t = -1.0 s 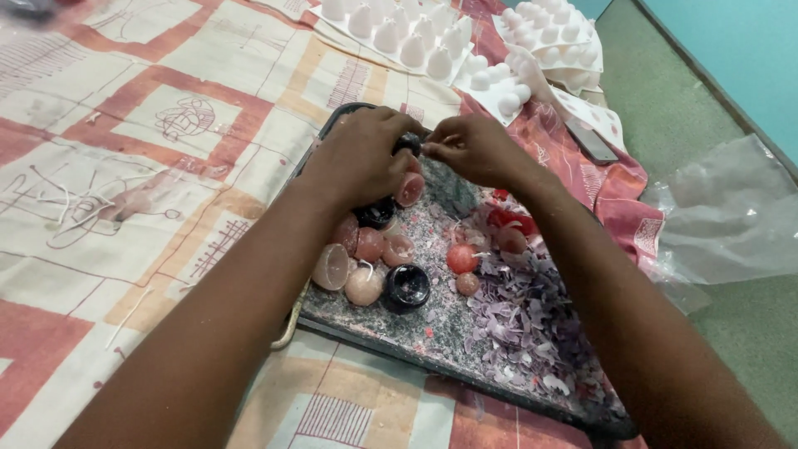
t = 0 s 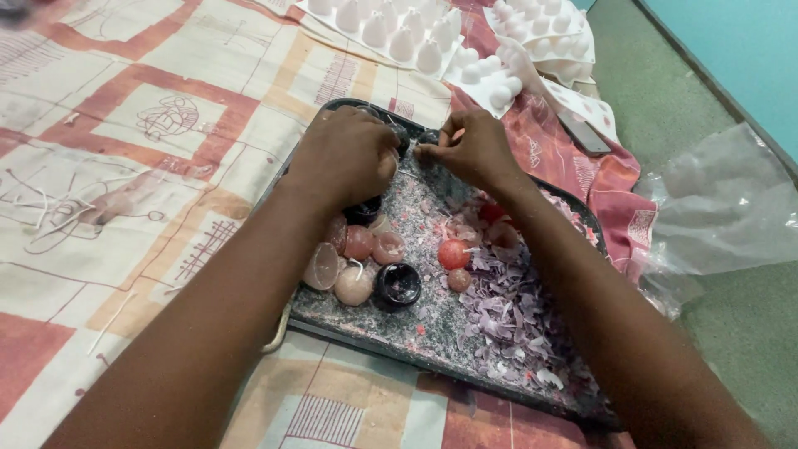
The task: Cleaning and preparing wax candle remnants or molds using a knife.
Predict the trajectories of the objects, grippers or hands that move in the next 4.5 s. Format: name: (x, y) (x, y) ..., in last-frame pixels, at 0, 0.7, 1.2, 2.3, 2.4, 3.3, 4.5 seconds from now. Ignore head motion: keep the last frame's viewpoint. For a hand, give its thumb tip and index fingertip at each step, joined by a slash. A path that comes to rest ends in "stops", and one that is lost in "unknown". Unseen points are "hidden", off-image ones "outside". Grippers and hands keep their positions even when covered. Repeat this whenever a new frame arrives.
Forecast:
red wax shell: (495, 213) (495, 213) (495, 213) (495, 213) (495, 213) (549, 229) (575, 207)
small brown wax ball: (458, 279) (458, 279) (467, 279) (489, 305) stops
right hand: (420, 151)/(450, 154) (421, 214)/(410, 201) (503, 284)/(491, 277) (502, 197)/(493, 190) (478, 189)/(467, 176) (545, 254)/(536, 223) (589, 189)/(564, 193)

